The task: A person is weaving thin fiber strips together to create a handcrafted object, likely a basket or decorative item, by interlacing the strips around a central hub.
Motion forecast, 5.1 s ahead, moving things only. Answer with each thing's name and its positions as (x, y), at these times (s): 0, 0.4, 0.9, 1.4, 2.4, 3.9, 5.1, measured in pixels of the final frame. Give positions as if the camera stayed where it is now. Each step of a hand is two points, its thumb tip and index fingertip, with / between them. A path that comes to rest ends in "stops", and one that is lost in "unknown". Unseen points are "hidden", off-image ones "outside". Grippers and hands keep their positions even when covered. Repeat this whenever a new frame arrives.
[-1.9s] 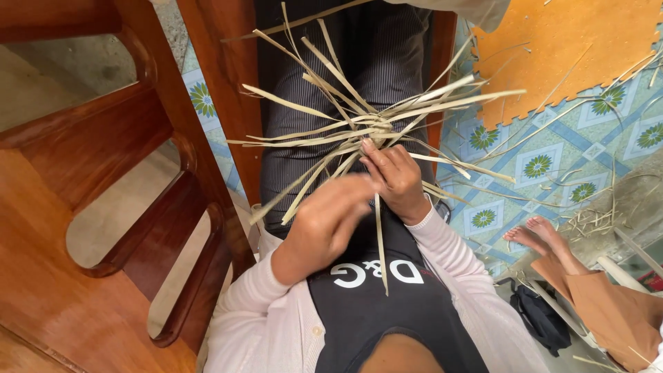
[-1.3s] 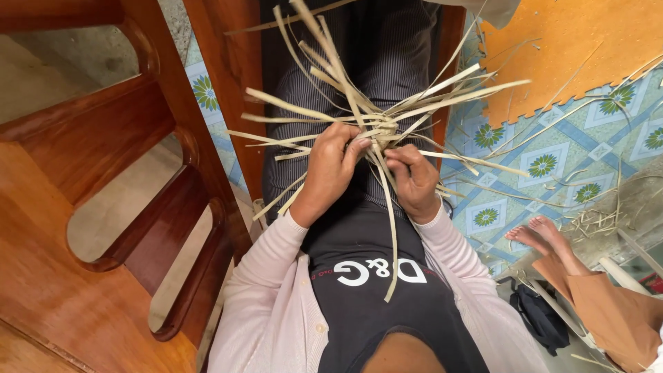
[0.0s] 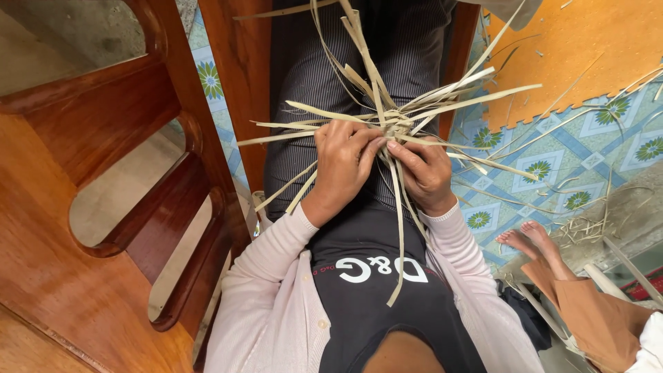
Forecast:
left hand: (385, 138)/(378, 134) (386, 140)/(387, 136) (385, 144)/(391, 134) (391, 145)/(392, 146) (389, 138)/(395, 140) (392, 133)/(390, 127) (388, 133)/(388, 126)
right hand: (394, 152)/(386, 144) (392, 149)/(389, 138) (391, 141)/(393, 122) (385, 173)/(383, 144) (403, 153)/(400, 148) (397, 134)/(403, 133) (400, 119)/(406, 117)

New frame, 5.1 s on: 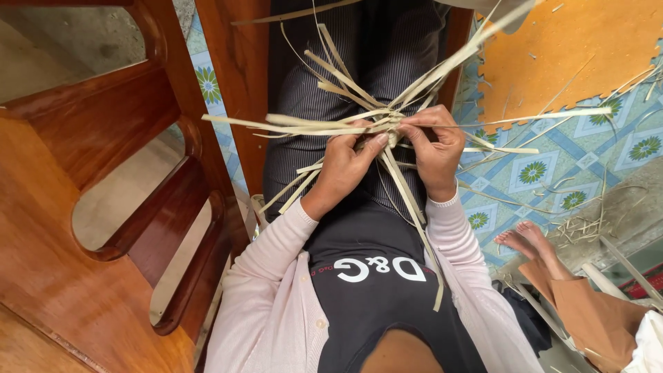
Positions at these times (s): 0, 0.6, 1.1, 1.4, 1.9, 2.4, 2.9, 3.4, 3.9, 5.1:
woven fiber basket with loose strips: (388, 123) (393, 131) (385, 133) (392, 132) (394, 132) (380, 132) (383, 132) (381, 130) (378, 126) (378, 133)
left hand: (386, 136)/(385, 129) (391, 140)/(387, 138) (388, 130)/(389, 128) (360, 176)/(361, 161) (381, 142)/(365, 137) (376, 150)/(375, 137) (377, 154)/(371, 148) (359, 145)/(358, 142) (365, 133)/(359, 126) (384, 170)/(366, 66)
right hand: (397, 123)/(403, 120) (407, 159)/(408, 147) (379, 165)/(391, 110) (420, 151)/(420, 98) (396, 192)/(416, 120) (386, 148)/(388, 131) (397, 145)/(396, 141) (391, 150)/(382, 141) (373, 159)/(382, 80) (408, 130)/(387, 107)

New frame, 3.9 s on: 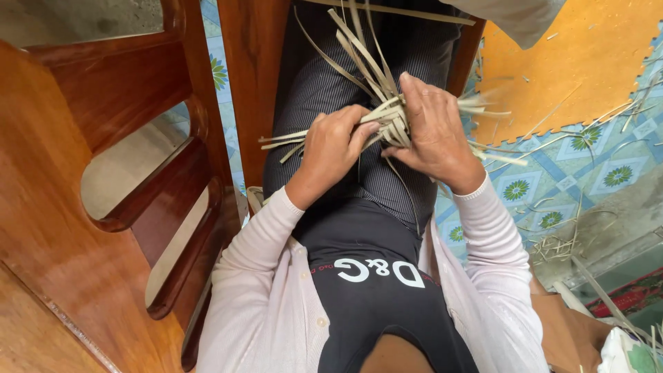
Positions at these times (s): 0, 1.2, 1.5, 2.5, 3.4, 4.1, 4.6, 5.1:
woven fiber basket with loose strips: (392, 121) (391, 128) (385, 127) (375, 115) (374, 113) (374, 118) (380, 120) (378, 126)
left hand: (378, 127)/(371, 119) (395, 165)/(387, 59) (372, 72)/(386, 95) (326, 56)/(351, 76) (325, 59)/(350, 80) (327, 59)/(351, 81) (339, 59)/(360, 82) (351, 61)/(368, 84)
right hand: (381, 155)/(402, 73) (420, 128)/(402, 103) (416, 126)/(400, 102) (403, 128)/(407, 115) (397, 111)/(402, 114) (398, 115)/(403, 108) (399, 113)/(408, 100) (394, 110)/(398, 105)

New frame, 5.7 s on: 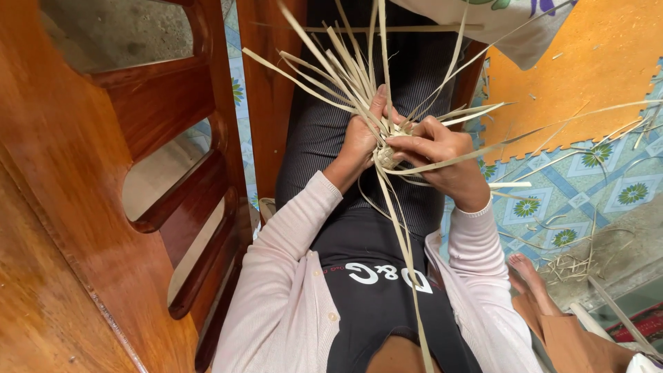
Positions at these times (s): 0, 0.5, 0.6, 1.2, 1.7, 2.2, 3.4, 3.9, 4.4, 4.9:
left hand: (382, 88)/(398, 122) (388, 83)/(399, 116) (386, 85)/(397, 117) (351, 82)/(373, 103) (350, 88)/(372, 108) (354, 94)/(372, 109) (342, 81)/(363, 106) (343, 85)/(362, 110) (351, 89)/(369, 115) (356, 84)/(369, 112)
right hand: (394, 151)/(389, 142) (389, 145)/(385, 147) (388, 143)/(385, 144) (392, 170)/(391, 171) (399, 164)/(390, 163) (393, 157)/(393, 172) (401, 154)/(393, 176) (414, 152)/(415, 160) (434, 132)/(428, 138) (417, 148)/(415, 130)

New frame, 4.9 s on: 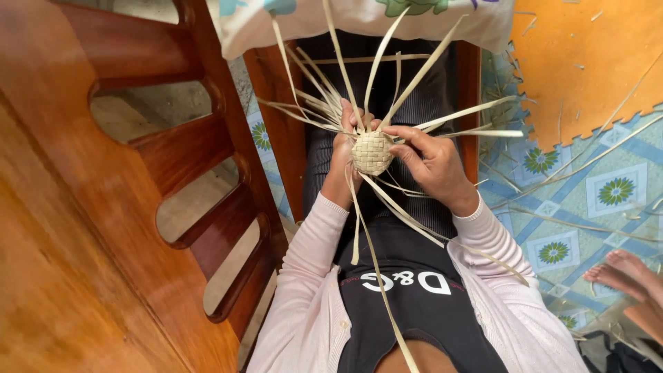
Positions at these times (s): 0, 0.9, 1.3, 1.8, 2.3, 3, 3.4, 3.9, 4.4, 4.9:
woven fiber basket with loose strips: (372, 152) (364, 161) (363, 161) (374, 145) (380, 145) (387, 154) (391, 149) (408, 148) (421, 151) (408, 149)
left hand: (339, 102)/(355, 123) (338, 114)/(354, 127) (332, 114)/(350, 132) (320, 110)/(343, 120) (343, 115)/(347, 118) (393, 124)/(367, 134) (379, 119)/(369, 124) (357, 122)/(384, 134) (354, 110)/(377, 116) (283, 88)/(284, 85)
right hand: (389, 144)/(383, 128) (370, 196)/(363, 180) (361, 193)/(353, 173) (375, 212)/(375, 214) (349, 258)/(338, 241) (354, 195)/(383, 162) (378, 182)/(377, 108) (383, 151)/(419, 128) (430, 148)/(439, 126) (456, 158)/(434, 126)

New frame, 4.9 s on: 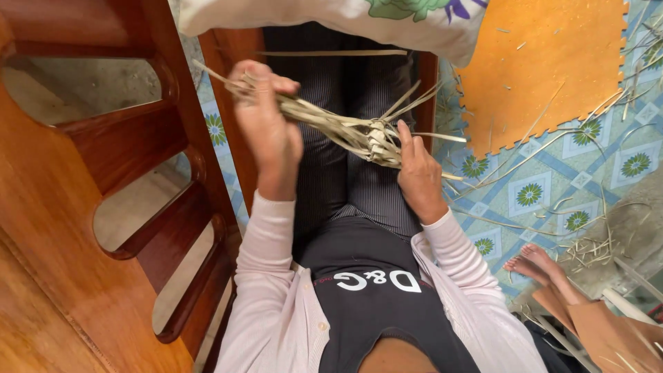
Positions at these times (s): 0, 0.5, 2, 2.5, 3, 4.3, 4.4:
left hand: (259, 68)/(261, 65) (378, 157)/(367, 145) (258, 251)/(275, 251) (375, 151)/(367, 154) (369, 152)/(371, 149) (381, 156)/(382, 146) (377, 158)/(378, 148)
right hand: (419, 155)/(402, 123) (404, 158)/(413, 132) (363, 164)/(396, 120) (369, 168)/(403, 118) (394, 150)/(384, 145) (392, 146)/(386, 141) (393, 145)/(385, 141)

